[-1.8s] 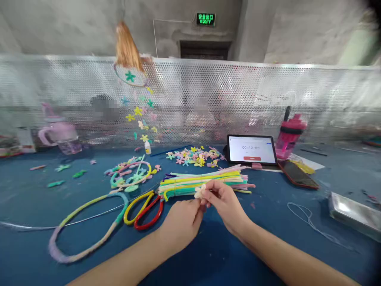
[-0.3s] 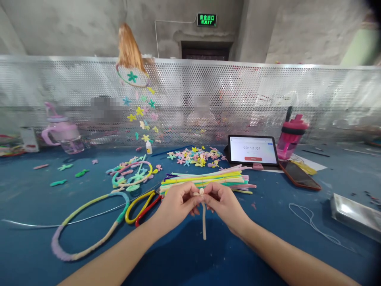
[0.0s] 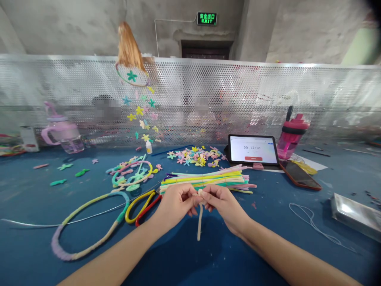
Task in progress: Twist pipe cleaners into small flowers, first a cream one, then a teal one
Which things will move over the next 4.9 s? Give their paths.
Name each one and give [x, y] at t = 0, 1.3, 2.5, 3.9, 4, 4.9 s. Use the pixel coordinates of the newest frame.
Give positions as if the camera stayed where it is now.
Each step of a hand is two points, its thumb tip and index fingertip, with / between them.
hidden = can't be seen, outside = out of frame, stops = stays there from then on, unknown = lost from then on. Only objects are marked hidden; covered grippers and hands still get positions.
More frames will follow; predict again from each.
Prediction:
cream pipe cleaner flower: [201, 197] [194, 193] [194, 189] [193, 188] [193, 188] [198, 193]
left hand: [205, 197]/[197, 202] [200, 188]/[195, 197] [195, 184]/[192, 192] [195, 183]/[191, 191] [196, 184]/[191, 192] [201, 189]/[196, 198]
right hand: [200, 192]/[204, 202] [203, 199]/[200, 181] [206, 198]/[200, 196] [202, 198]/[201, 201] [202, 201]/[201, 204] [203, 201]/[200, 203]

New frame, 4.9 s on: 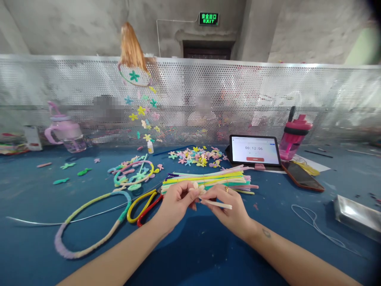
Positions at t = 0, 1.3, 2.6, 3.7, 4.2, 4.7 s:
cream pipe cleaner flower: [200, 193] [203, 195] [208, 202] [205, 197] [202, 194] [203, 194]
left hand: [203, 189]/[198, 199] [204, 197]/[199, 205] [204, 203]/[205, 212] [204, 198]/[202, 206] [200, 194]/[198, 202] [201, 196]/[200, 203]
right hand: [205, 201]/[202, 203] [205, 195]/[202, 195] [205, 198]/[208, 197] [205, 196]/[205, 207] [208, 196]/[202, 200] [204, 200]/[203, 205]

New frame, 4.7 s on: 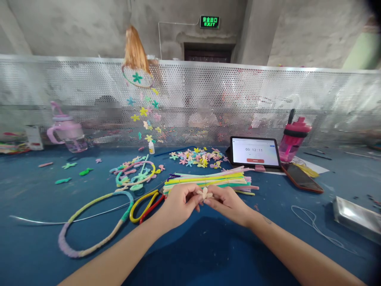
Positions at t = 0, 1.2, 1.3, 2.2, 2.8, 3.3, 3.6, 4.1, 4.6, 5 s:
left hand: [204, 196]/[202, 203] [201, 192]/[197, 200] [202, 193]/[197, 201] [205, 195]/[202, 204] [203, 195]/[198, 202] [202, 195]/[196, 202] [201, 195]/[199, 204] [205, 197]/[203, 207] [212, 202]/[207, 213] [211, 205]/[207, 212]
right hand: [206, 200]/[206, 205] [208, 193]/[212, 200] [207, 195]/[211, 200] [205, 192]/[211, 200] [204, 194]/[210, 202] [207, 194]/[212, 199] [207, 200]/[211, 206] [206, 201]/[209, 215] [206, 200]/[210, 196] [211, 207]/[208, 198]

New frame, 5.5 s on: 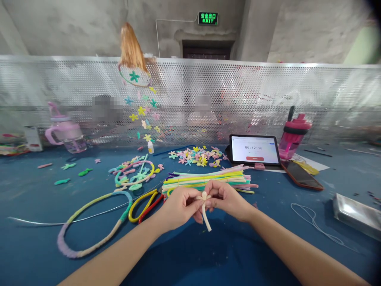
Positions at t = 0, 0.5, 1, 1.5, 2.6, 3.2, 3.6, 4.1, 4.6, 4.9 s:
cream pipe cleaner flower: [204, 199] [202, 199] [201, 197] [201, 196] [204, 191] [203, 194] [204, 190] [203, 191] [202, 191] [200, 189]
left hand: [209, 202]/[205, 213] [208, 199]/[207, 210] [209, 197]/[209, 203] [209, 200]/[203, 191] [201, 190]/[201, 198] [203, 193]/[203, 196] [204, 194]/[205, 192] [205, 197]/[202, 198] [205, 195]/[204, 197] [203, 193]/[202, 195]
right hand: [205, 205]/[207, 197] [203, 202]/[208, 198] [203, 198]/[206, 200] [203, 197]/[205, 197] [208, 191]/[211, 193] [206, 196]/[208, 197] [204, 194]/[207, 194] [203, 194]/[206, 194] [207, 186]/[210, 195] [204, 193]/[209, 198]

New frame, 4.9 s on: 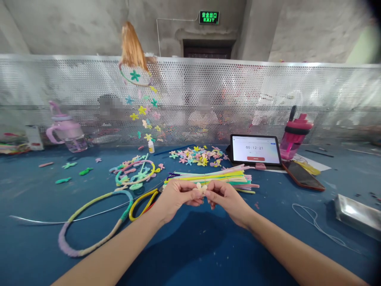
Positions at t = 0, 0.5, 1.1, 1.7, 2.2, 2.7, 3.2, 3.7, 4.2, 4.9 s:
cream pipe cleaner flower: [201, 188] [201, 188] [202, 190] [203, 190] [207, 199] [204, 193] [199, 191] [202, 192] [206, 195] [202, 194]
left hand: [204, 193]/[203, 194] [203, 193]/[201, 193] [205, 194]/[200, 194] [205, 196]/[202, 193] [208, 202]/[205, 198] [205, 196]/[203, 194] [203, 193]/[200, 191] [202, 194]/[203, 192] [201, 197]/[205, 198] [200, 194]/[200, 200]
right hand: [205, 193]/[210, 198] [209, 196]/[204, 194] [209, 199]/[205, 208] [208, 200]/[205, 207] [206, 195]/[201, 183] [204, 196]/[203, 196] [201, 197]/[204, 203] [201, 200]/[206, 205] [203, 201]/[207, 209] [201, 199]/[200, 207]

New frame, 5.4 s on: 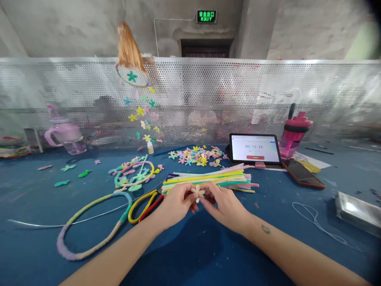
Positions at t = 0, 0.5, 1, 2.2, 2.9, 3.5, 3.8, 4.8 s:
cream pipe cleaner flower: [198, 193] [199, 195] [200, 195] [203, 196] [205, 199] [199, 192] [199, 191] [203, 194]
left hand: [202, 194]/[199, 200] [207, 195]/[202, 202] [208, 195]/[200, 203] [207, 199]/[204, 206] [206, 203]/[204, 211] [205, 194]/[201, 201] [201, 195]/[199, 202] [203, 197]/[202, 199]
right hand: [202, 199]/[200, 196] [204, 201]/[204, 201] [203, 203]/[204, 198] [205, 192]/[209, 195] [204, 197]/[208, 199] [204, 195]/[202, 193] [203, 195]/[201, 194] [204, 196]/[207, 198]

